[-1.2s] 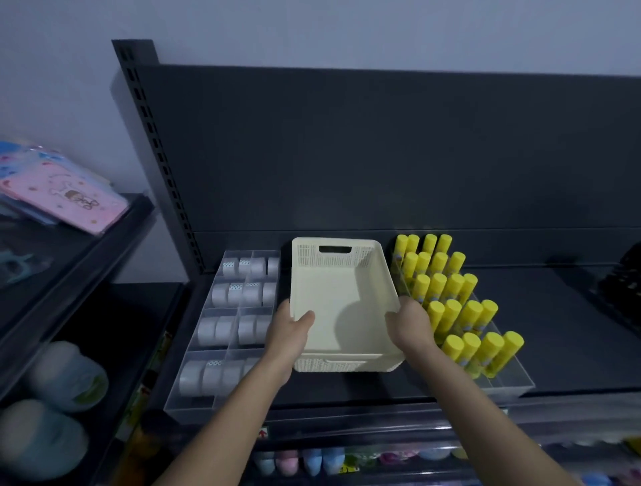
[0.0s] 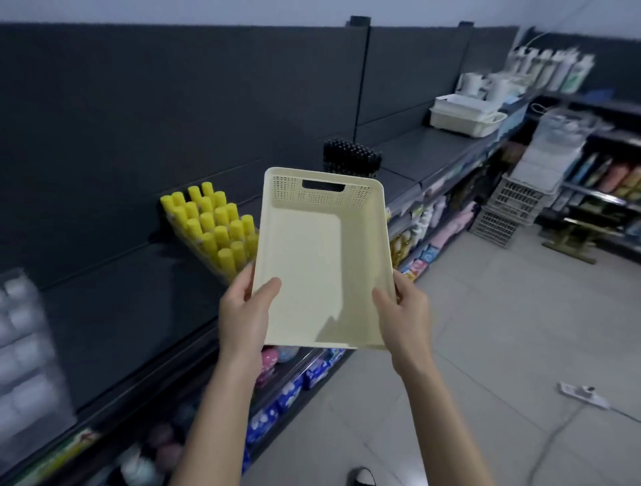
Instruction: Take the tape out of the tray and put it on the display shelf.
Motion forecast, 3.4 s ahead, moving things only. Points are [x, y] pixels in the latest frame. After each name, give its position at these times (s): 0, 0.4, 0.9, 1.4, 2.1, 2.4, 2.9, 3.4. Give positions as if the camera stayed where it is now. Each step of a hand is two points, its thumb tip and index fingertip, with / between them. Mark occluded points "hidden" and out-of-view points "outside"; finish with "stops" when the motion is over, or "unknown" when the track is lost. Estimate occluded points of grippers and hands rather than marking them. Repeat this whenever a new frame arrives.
cream plastic tray: [322, 261] [456, 222] [504, 187] [506, 142] [521, 90] [514, 75] [492, 77] [484, 92]
left hand: [277, 280]/[275, 255] [419, 234]/[428, 216] [473, 191]/[475, 178] [482, 145]/[491, 133] [504, 98]/[508, 88] [500, 83]/[499, 75] [487, 83]/[488, 77] [483, 94]/[484, 88]
right hand: [380, 292]/[372, 294] [496, 252]/[489, 243] [534, 211]/[529, 205] [530, 162]/[525, 155] [540, 102]/[537, 98] [531, 84]/[528, 80] [507, 82]/[503, 78] [490, 95]/[484, 92]

